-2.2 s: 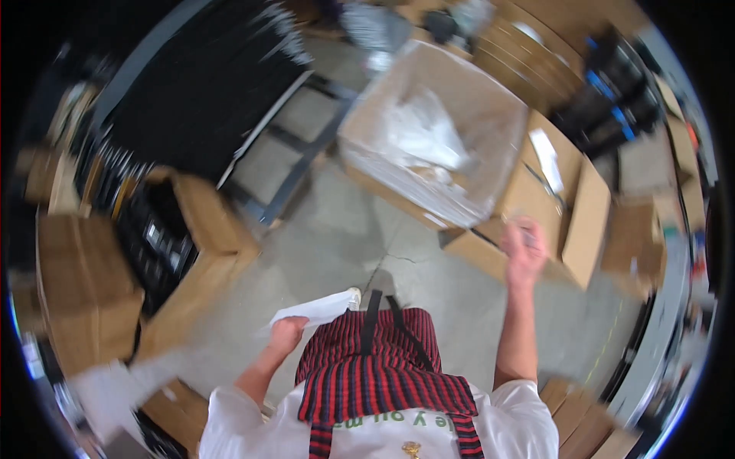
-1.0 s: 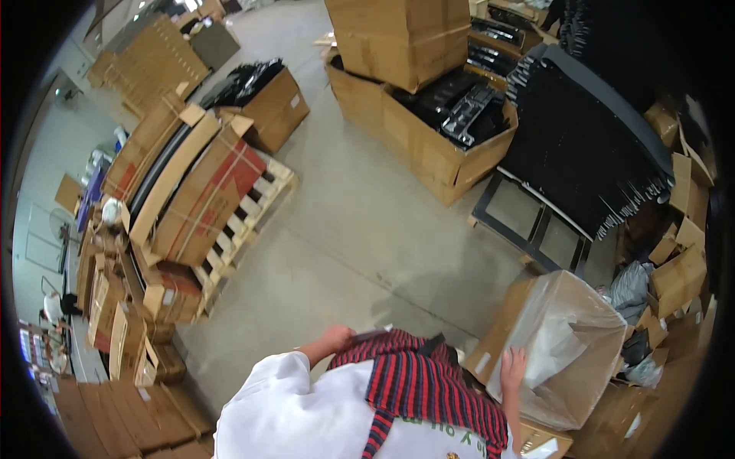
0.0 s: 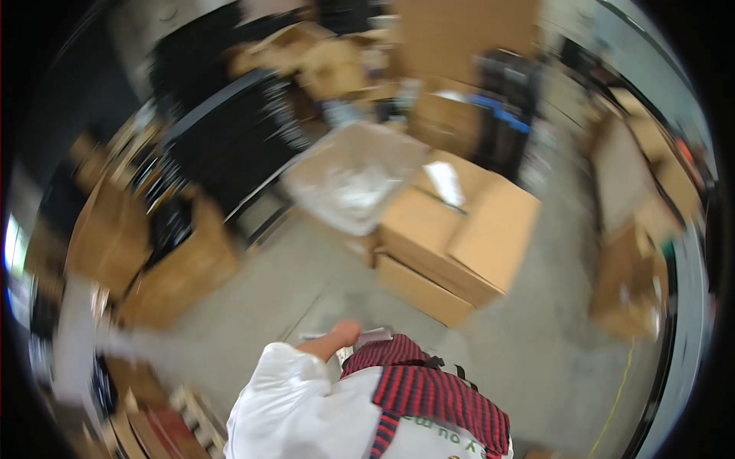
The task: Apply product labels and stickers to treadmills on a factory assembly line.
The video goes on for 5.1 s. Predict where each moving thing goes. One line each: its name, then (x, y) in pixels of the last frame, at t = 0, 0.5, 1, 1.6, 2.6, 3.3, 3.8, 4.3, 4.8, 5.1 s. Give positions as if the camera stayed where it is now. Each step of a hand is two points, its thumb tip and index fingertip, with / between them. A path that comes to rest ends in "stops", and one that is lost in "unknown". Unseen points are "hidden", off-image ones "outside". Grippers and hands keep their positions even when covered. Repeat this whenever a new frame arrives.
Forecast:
white sticker sheets: (367, 336) (499, 384) (563, 359) (606, 362) hidden hidden hidden hidden hidden hidden
left hand: (353, 340)/(355, 339) (485, 379)/(481, 377) (565, 358)/(564, 357) (605, 364)/(603, 358) unknown
right hand: (456, 378)/(460, 383) (477, 452)/(471, 456) (531, 458)/outside (603, 454)/(600, 455) unknown

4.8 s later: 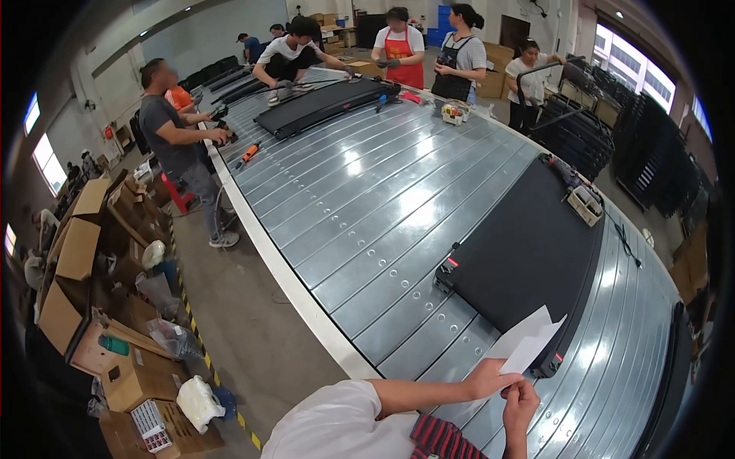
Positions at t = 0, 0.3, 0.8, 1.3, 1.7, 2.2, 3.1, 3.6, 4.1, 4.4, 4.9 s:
white sticker sheets: (523, 344) (523, 337) (517, 345) (523, 363) (546, 381) (535, 392) (536, 388) (552, 396) (540, 385) (507, 399) (531, 378)
red and black warning sticker: hidden hidden hidden hidden hidden hidden hidden hidden (547, 393) (578, 362) (566, 348)
left hand: (518, 378)/(517, 374) (513, 365)/(513, 361) (503, 372)/(505, 368) (516, 393)/(508, 392) (544, 409)/(538, 409) (531, 394)/(523, 392) (531, 387)/(525, 384) (534, 404)/(533, 399) (520, 387)/(514, 382) (506, 390)/(505, 380) (542, 364)/(543, 363)
right hand: (515, 384)/(511, 386) (509, 375)/(506, 380) (500, 381)/(499, 386) (508, 409)/(506, 406) (535, 419)/(530, 416) (547, 415)/(542, 418) (550, 415)/(551, 414) (549, 418)/(554, 412) (549, 405)/(551, 402) (581, 367)/(579, 370) (571, 351)/(569, 354)

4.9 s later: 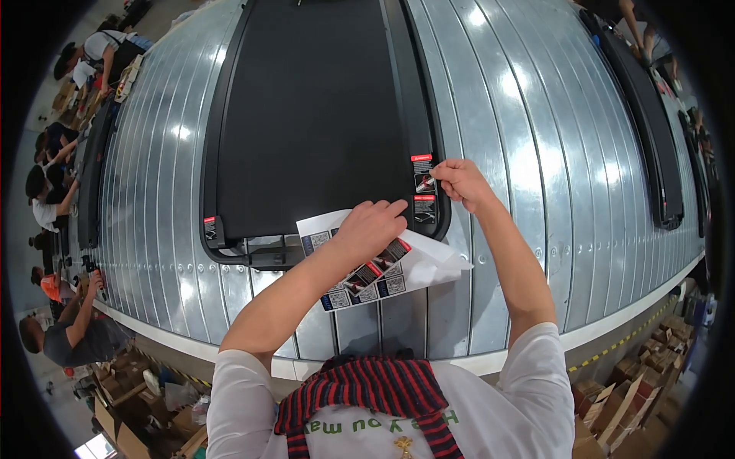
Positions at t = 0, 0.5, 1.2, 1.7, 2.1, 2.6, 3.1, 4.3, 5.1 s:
white sticker sheets: (385, 264) (392, 260) (395, 258) (394, 261) (394, 262) (391, 260) (396, 300) (180, 328) (183, 318)
red and black warning sticker: (423, 173) (423, 175) (422, 171) (422, 172) (423, 172) (423, 171) (427, 172) (445, 168) (445, 168)
left hand: (388, 233)/(391, 229) (398, 225)/(401, 219) (403, 220)/(405, 215) (401, 221)/(406, 216) (401, 222)/(407, 217) (400, 220)/(405, 215) (353, 285)/(363, 276) (196, 348)/(195, 327) (184, 316)/(193, 301)
right hand: (434, 172)/(436, 177) (434, 173)/(437, 177) (433, 172)/(434, 178) (430, 174)/(436, 178) (431, 174)/(435, 178) (433, 175)/(436, 178) (430, 172)/(455, 150) (192, 359)/(193, 341) (187, 339)/(193, 328)

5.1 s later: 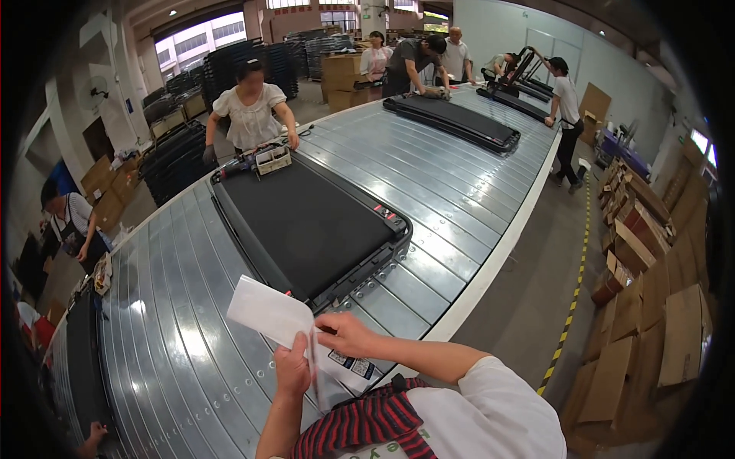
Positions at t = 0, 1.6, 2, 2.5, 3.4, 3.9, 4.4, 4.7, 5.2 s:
white sticker sheets: (301, 335) (278, 354) (272, 354) (310, 320) (343, 293) (330, 310) (314, 358) (312, 341) (309, 333)
blue QR code sticker: hidden hidden hidden (340, 301) hidden hidden (308, 277) (303, 282) (301, 285)
left hand: (301, 335)/(302, 324) (288, 374)/(280, 351) (282, 375)/(279, 350) (307, 328)/(307, 326) (344, 319)/(338, 317) (320, 326)/(317, 329) (310, 345)/(307, 347) (309, 328)/(311, 328) (307, 320)/(307, 318)
right hand: (315, 341)/(316, 331) (297, 359)/(295, 351) (296, 355)/(293, 352) (348, 294)/(348, 295) (352, 309)/(350, 305) (352, 308)/(349, 304) (312, 273)/(317, 274) (307, 277)/(312, 278) (304, 280)/(308, 281)

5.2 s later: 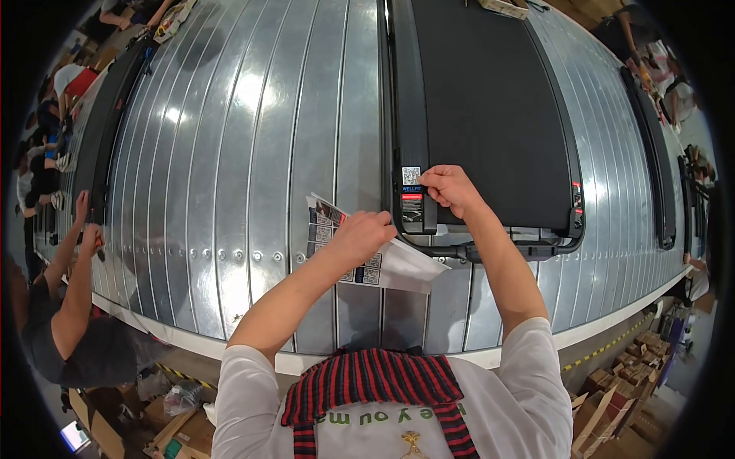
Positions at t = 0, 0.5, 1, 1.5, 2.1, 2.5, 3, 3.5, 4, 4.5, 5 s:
white sticker sheets: (370, 258) (375, 252) (375, 251) (377, 251) (376, 250) (373, 247) (374, 245) (344, 275) (229, 313) (175, 359) (135, 386)
blue QR code sticker: (411, 180) (410, 179) (409, 178) (407, 178) (406, 178) (407, 179) (404, 179) (405, 183) (408, 198) (408, 198) hidden
left hand: (381, 237)/(384, 236) (383, 230)/(389, 227) (385, 231)/(388, 229) (386, 230)/(388, 227) (384, 231)/(387, 229) (388, 223)/(386, 223) (394, 222)/(390, 221) (339, 265)/(338, 262) (207, 329)/(212, 311) (170, 373)/(176, 357) (133, 396)/(142, 386)
right hand: (422, 179)/(424, 184) (424, 177)/(425, 181) (423, 177)/(427, 182) (425, 178)/(428, 182) (425, 178)/(427, 183) (425, 179)/(428, 184) (424, 180)/(425, 184) (402, 210)/(403, 196) (375, 198)/(389, 184) (203, 326)/(202, 314) (141, 387)/(138, 378)

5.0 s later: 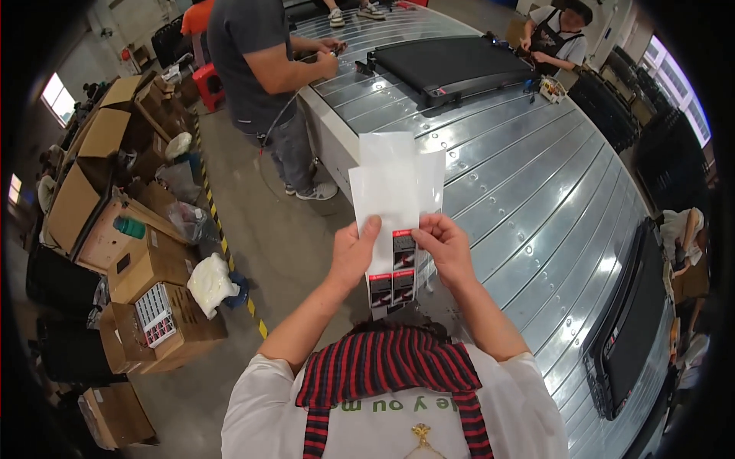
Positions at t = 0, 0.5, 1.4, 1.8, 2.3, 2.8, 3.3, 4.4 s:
white sticker sheets: (396, 218) (356, 185) (425, 113) (422, 92) (436, 93) (422, 89) (424, 84) (409, 76)
left hand: (376, 216)/(387, 226) (359, 193)/(362, 201) (426, 123)/(426, 132) (414, 98)/(414, 107) (422, 101)/(425, 108) (413, 97)/(415, 105) (414, 95)/(416, 101) (412, 83)/(413, 89)
right hand: (417, 233)/(417, 223) (364, 210)/(372, 208) (429, 137)/(428, 141) (418, 112)/(418, 114) (418, 108)/(422, 111) (414, 108)/(416, 111) (413, 107)/(415, 109) (398, 79)/(401, 77)

